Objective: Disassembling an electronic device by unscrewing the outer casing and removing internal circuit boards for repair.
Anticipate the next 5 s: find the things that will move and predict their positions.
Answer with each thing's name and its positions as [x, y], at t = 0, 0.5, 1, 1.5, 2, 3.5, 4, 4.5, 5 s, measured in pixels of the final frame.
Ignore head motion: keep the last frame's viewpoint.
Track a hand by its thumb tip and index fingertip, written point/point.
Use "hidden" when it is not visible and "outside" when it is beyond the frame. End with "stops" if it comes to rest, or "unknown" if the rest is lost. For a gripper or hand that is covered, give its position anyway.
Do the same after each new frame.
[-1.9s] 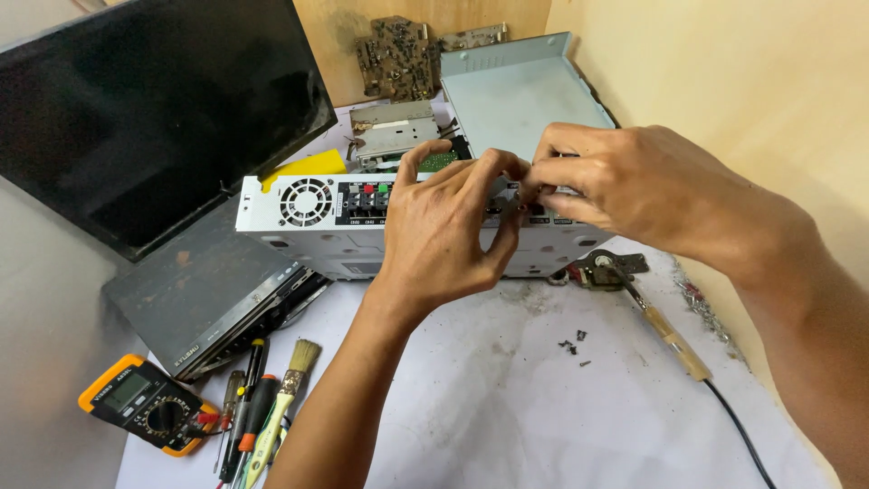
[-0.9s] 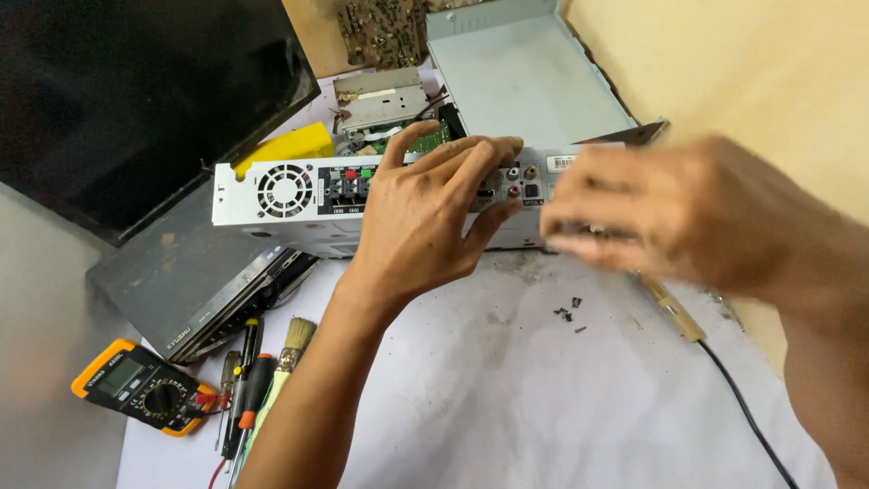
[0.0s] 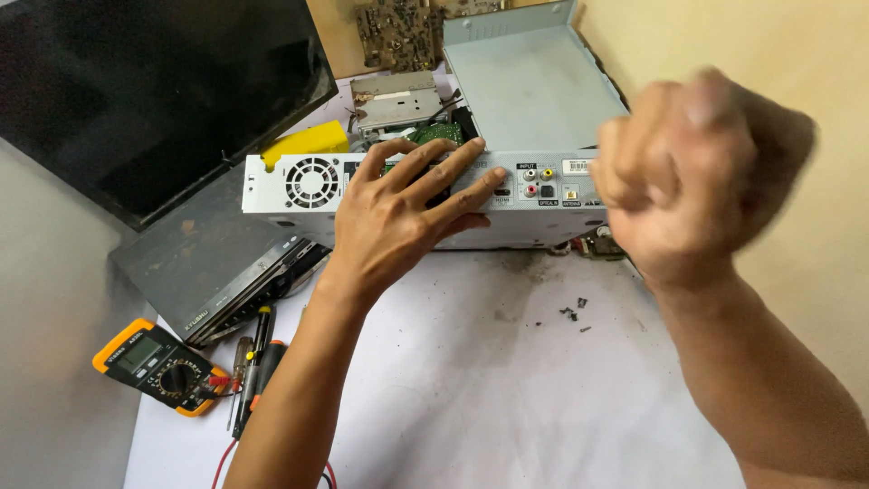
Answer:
black-handled screwdriver: hidden [510, 168] [532, 126] [492, 146] [510, 158] [514, 136] [514, 134] [514, 130] [521, 132]
left hand: [495, 207]/[501, 169] [486, 208]/[496, 174] [485, 203]/[493, 171] [484, 206]/[491, 170] [485, 199]/[491, 166] [483, 201]/[492, 159] [484, 207]/[482, 143] [483, 209]/[460, 147] [470, 199]/[386, 119]
right hand: [689, 110]/[669, 123] [526, 65]/[541, 146] [496, 67]/[502, 143] [481, 79]/[481, 114] [467, 143]/[572, 127] [503, 194]/[522, 112] [542, 158]/[584, 152] [533, 127]/[516, 142] [495, 161]/[564, 146]

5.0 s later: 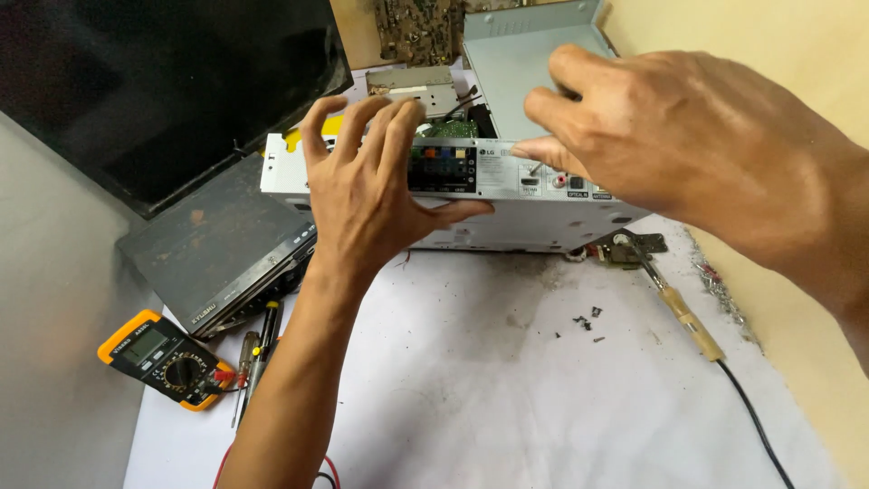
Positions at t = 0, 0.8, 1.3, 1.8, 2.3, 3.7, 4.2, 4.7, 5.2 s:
black-handled screwdriver: [559, 133] [554, 112] [553, 125] [604, 123] [597, 146] [559, 156] hidden hidden hidden
left hand: [501, 202]/[418, 114] [414, 198]/[277, 133] [400, 193]/[263, 158] [401, 198]/[270, 161] [402, 199]/[272, 161] [403, 199]/[272, 158] [404, 201]/[278, 161] stops
right hand: [529, 162]/[605, 150] [578, 109]/[558, 145] [525, 146]/[583, 116] [583, 159]/[569, 118] [541, 162]/[569, 160] [531, 169]/[545, 160] [527, 171]/[548, 161] [541, 178]/[519, 154] [588, 149]/[545, 165]

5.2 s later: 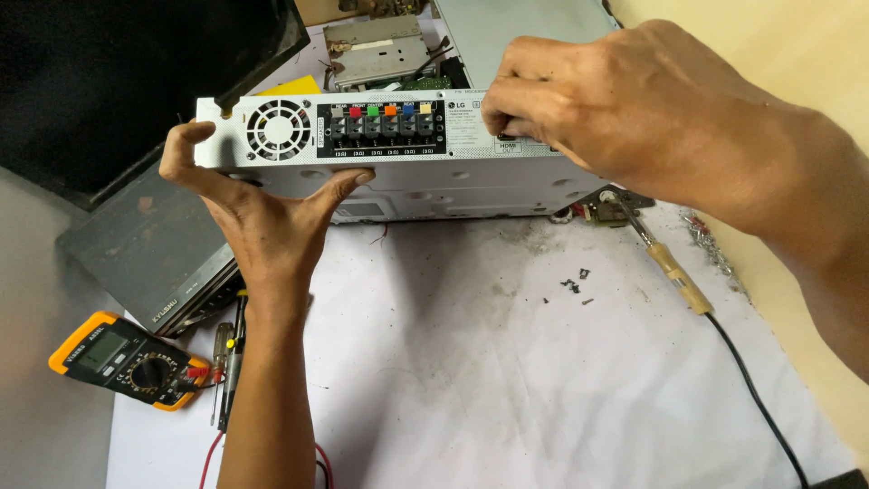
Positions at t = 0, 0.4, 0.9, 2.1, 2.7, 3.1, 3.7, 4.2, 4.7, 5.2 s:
silver LG DVD player chassis: [432, 155] [433, 157] [431, 165] [445, 306] [447, 297] [442, 290] stops
black-handled screwdriver: hidden hidden hidden [591, 368] [593, 343] [621, 304] [550, 288] [400, 469] [426, 484] [435, 473]
left hand: [364, 167]/[204, 129] [365, 171]/[205, 117] [362, 181]/[214, 127] [355, 415]/[313, 362] [362, 412]/[310, 356] [357, 385]/[326, 307] [328, 266]/[330, 255] [221, 140]/[217, 145] [355, 194]/[346, 193] [386, 177]/[374, 172]
right hand: [568, 98]/[520, 121] [613, 306]/[551, 309] [577, 283]/[567, 279] [569, 363]/[572, 333] [576, 340]/[575, 297] [596, 304]/[587, 259] [526, 259]/[511, 257] [365, 424]/[337, 452] [385, 480]/[351, 456] [383, 481]/outside

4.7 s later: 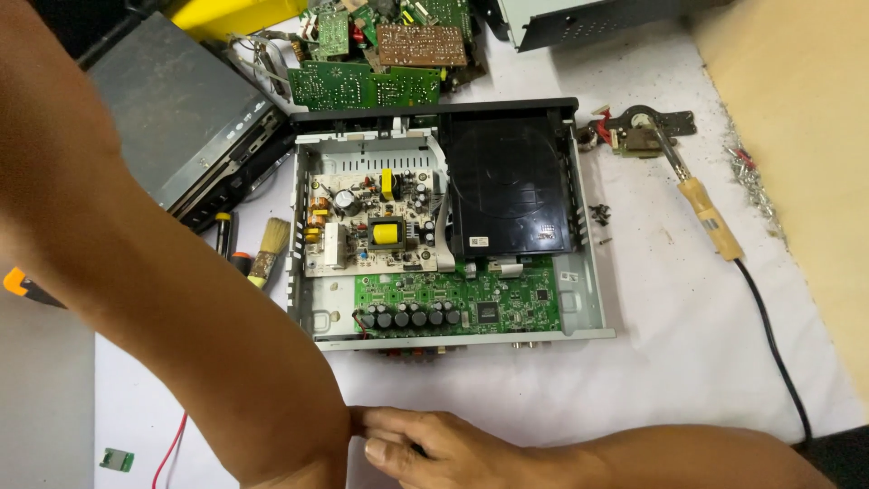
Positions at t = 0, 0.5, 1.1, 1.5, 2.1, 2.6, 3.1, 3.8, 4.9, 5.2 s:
black-handled screwdriver: [414, 450] [424, 438] [634, 265] [593, 261] [426, 139] [422, 142] [424, 142] hidden hidden hidden
left hand: [338, 107]/[327, 106] [366, 76]/[348, 68] [416, 231]/[409, 216] [343, 226]/[351, 217] [311, 224]/[314, 195] [306, 228]/[304, 190] [305, 230]/[302, 187] [305, 229]/[302, 188] [284, 222]/[264, 182] [282, 221]/[255, 186]
right hand: [368, 447]/[333, 414] [366, 446]/[363, 478] [617, 253]/[611, 222] [565, 251]/[578, 248] [404, 138]/[425, 131] [402, 145]/[422, 135] [403, 146]/[423, 137] [397, 163]/[426, 148] [407, 183]/[397, 152] [406, 164]/[405, 136]

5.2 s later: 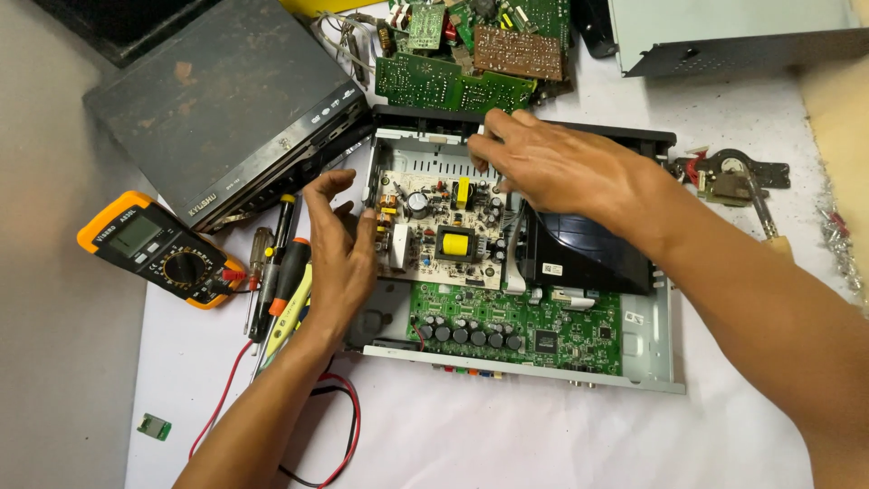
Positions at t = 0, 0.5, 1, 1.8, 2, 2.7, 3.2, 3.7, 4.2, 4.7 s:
black-handled screwdriver: hidden hidden hidden [662, 254] [756, 278] [705, 290] [711, 292] [827, 283] outside [647, 292]
left hand: [366, 215]/[346, 176] [420, 219]/[425, 191] [475, 183]/[474, 168] [503, 183]/[499, 191] [506, 177]/[511, 184] [494, 175]/[504, 180] [505, 171]/[486, 178] [632, 193]/[629, 185] [687, 257]/[681, 256] [528, 212]/[532, 209]
right hand: [501, 176]/[501, 148] [502, 176]/[503, 149] [521, 175]/[498, 157] [647, 265]/[663, 243] [734, 278]/[753, 267] [683, 298]/[710, 275] [687, 294]/[709, 280] [800, 274]/[839, 270] [856, 274]/outside [611, 296]/[641, 282]

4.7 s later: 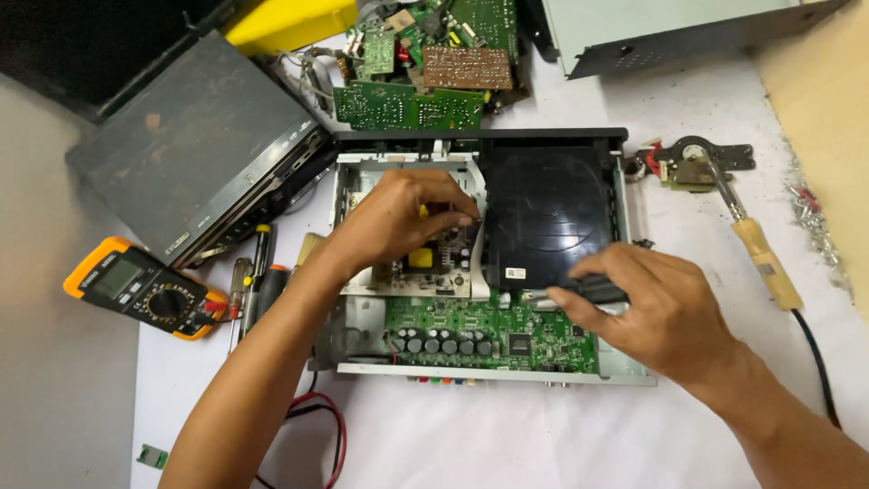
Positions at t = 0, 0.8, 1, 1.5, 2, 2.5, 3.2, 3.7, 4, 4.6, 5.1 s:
black-handled screwdriver: [587, 289] [464, 259] [468, 261] [463, 263] hidden hidden hidden hidden hidden hidden [591, 251]
left hand: [472, 222]/[476, 218] [424, 195]/[431, 192] [422, 196]/[428, 192] [423, 198]/[429, 193] [422, 197]/[428, 194] [424, 233]/[433, 225] [436, 290]/[433, 281] [448, 292]/[447, 283] [449, 288]/[448, 280] [454, 289]/[447, 282] [476, 285]/[468, 283]
right hand: [552, 296]/[582, 280] [436, 263]/[462, 258] [439, 262]/[467, 258] [436, 264]/[464, 260] [458, 273]/[444, 273] [459, 285]/[437, 273] [454, 299]/[439, 274] [452, 298]/[457, 266] [442, 301]/[453, 270] [447, 285]/[451, 265] [584, 272]/[591, 230]

